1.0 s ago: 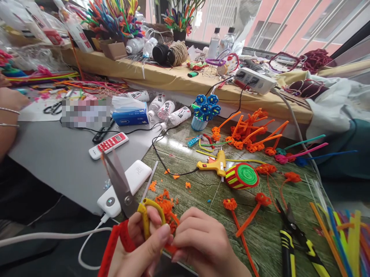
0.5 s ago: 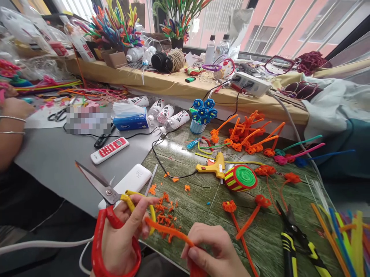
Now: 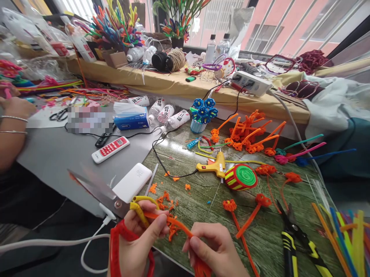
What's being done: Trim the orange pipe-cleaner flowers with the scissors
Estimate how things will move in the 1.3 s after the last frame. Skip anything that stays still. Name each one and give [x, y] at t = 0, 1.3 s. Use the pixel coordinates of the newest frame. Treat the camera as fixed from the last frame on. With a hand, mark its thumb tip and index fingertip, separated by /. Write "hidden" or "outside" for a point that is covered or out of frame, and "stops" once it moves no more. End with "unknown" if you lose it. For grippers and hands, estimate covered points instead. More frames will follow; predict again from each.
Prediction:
right hand: [187, 239]/[182, 256] [198, 244]/[190, 248]

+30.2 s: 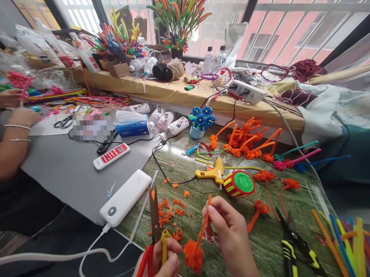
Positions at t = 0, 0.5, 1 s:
orange pipe-cleaner flower with stem: [197, 245] [187, 243] [181, 240]
right hand: [207, 204]/[206, 220] [186, 198]/[189, 214] [170, 243]/[176, 248]

